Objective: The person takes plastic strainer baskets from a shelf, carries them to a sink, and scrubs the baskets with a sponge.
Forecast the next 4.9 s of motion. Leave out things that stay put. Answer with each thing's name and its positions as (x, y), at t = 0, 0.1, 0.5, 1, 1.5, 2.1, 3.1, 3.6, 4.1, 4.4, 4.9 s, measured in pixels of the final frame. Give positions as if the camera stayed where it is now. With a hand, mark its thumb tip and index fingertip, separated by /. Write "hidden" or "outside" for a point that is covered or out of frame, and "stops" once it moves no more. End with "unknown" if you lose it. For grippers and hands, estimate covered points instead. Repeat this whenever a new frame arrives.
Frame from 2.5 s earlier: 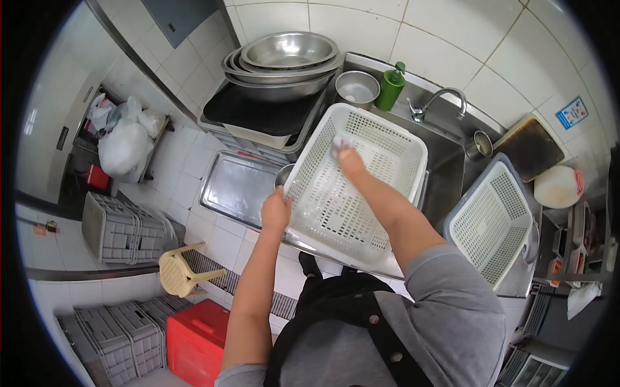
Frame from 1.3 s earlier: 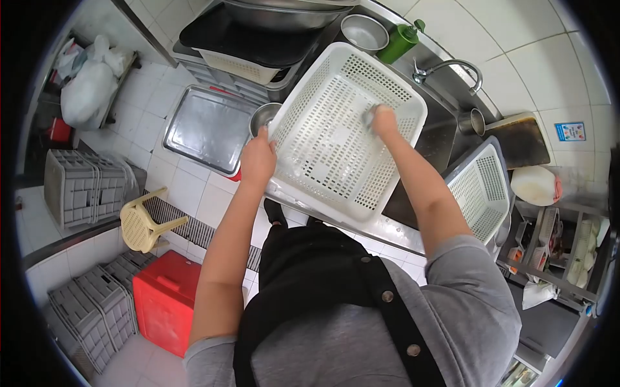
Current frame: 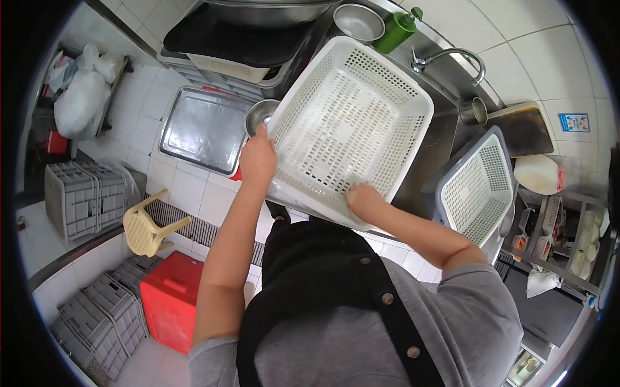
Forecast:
white plastic strainer basket: (349, 131) (349, 131) (352, 134) (356, 127) (360, 132) (375, 137) (377, 148) (359, 127) (365, 122) (392, 119) (394, 113)
soapy blue-green sponge: (351, 190) (372, 173) (408, 78) (280, 116) (309, 192) (307, 156) (519, 233) (499, 206) (510, 209) (507, 171) (420, 79)
left hand: (272, 141)/(261, 128) (272, 141)/(262, 127) (277, 141)/(269, 128) (272, 140)/(269, 130) (280, 148)/(277, 142) (295, 154)/(300, 137) (313, 138)/(317, 141) (315, 135)/(317, 145) (320, 127)/(322, 131) (362, 122)/(358, 113) (371, 98)/(365, 93)
right hand: (357, 192)/(357, 189) (379, 177)/(377, 176) (405, 78)/(413, 73) (281, 117)/(276, 99) (316, 195)/(313, 181) (305, 169)/(303, 157) (519, 233)/(522, 233) (493, 206)/(495, 208) (511, 212)/(514, 214) (508, 185)/(515, 170) (405, 89)/(416, 70)

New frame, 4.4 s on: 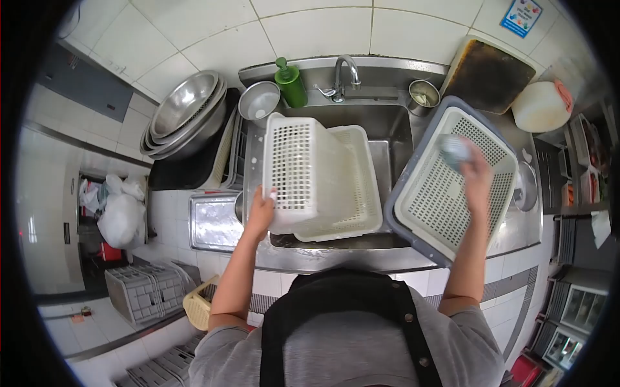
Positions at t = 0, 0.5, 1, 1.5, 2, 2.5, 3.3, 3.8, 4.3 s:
white plastic strainer basket: (304, 174) (298, 170) (299, 172) (289, 173) (269, 172) (290, 173) (295, 193) (296, 172) (319, 192)
soapy blue-green sponge: (453, 150) (300, 128) (310, 121) (317, 138) (309, 141) (290, 147) (322, 106) (335, 107) (352, 109)
left hand: (271, 194)/(271, 186) (269, 172)/(269, 167) (269, 171)/(270, 166) (269, 171)/(274, 172) (246, 196)/(250, 187) (266, 204)/(266, 198) (253, 231)/(254, 224) (229, 230)/(234, 225) (270, 218)/(278, 205)
right hand: (464, 165)/(464, 141) (293, 146)/(292, 123) (301, 134)/(299, 118) (314, 153)/(318, 137) (315, 152)/(319, 137) (297, 147)/(293, 131) (317, 109)/(327, 107) (373, 103)/(364, 108) (336, 120)/(338, 103)

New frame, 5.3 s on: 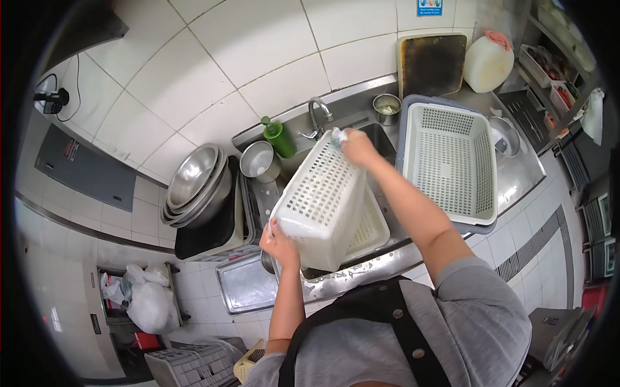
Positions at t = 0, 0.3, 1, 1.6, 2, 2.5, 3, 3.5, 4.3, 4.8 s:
white plastic strainer basket: (322, 201) (315, 199) (309, 209) (312, 210) (304, 206) (312, 212) (336, 200) (351, 204) (367, 182) (367, 182)
soapy blue-green sponge: (339, 138) (337, 129) (315, 166) (314, 188) (357, 168) (361, 213) (382, 244) (480, 177) (487, 132) hidden
left hand: (272, 220)/(280, 219) (260, 231)/(267, 231) (252, 227)/(265, 227) (250, 225)/(265, 221) (238, 227)/(253, 221) (261, 233)/(272, 236) (365, 237)/(360, 227) (371, 239)/(360, 234) (418, 214)/(427, 208) (425, 214)/(431, 208)
right hand: (341, 144)/(341, 138) (330, 134)/(329, 124) (315, 173)/(318, 159) (316, 193)/(315, 178) (354, 181)/(356, 166) (364, 207)/(361, 207) (388, 232)/(379, 232) (493, 177)/(489, 166) (488, 141)/(487, 138) (487, 135)/(494, 133)

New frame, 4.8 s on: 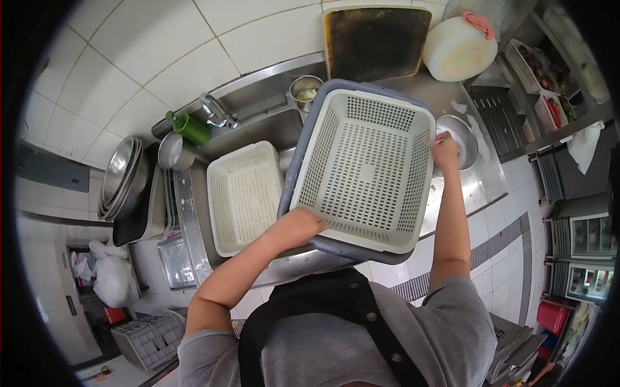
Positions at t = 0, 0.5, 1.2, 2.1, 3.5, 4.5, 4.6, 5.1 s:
soapy blue-green sponge: hidden hidden (455, 153) hidden (196, 233) (180, 235) (182, 240) (154, 239)
white plastic strainer basket: (366, 169) (368, 153) (278, 181) (213, 247) (222, 234) (222, 232) (219, 232) (225, 230)
left hand: (310, 233)/(321, 227) (280, 215)/(270, 197) (219, 254)/(226, 233) (189, 300)/(190, 285) (180, 258)/(174, 249) (180, 257)/(173, 248) (179, 258)/(172, 248) (182, 253)/(178, 246)
right hand: (429, 140)/(440, 138) (448, 150)/(448, 143) (421, 156)/(437, 134) (439, 135)/(439, 128) (208, 239)/(200, 235) (189, 240)/(183, 233) (192, 244)/(185, 241) (163, 250)/(158, 247)

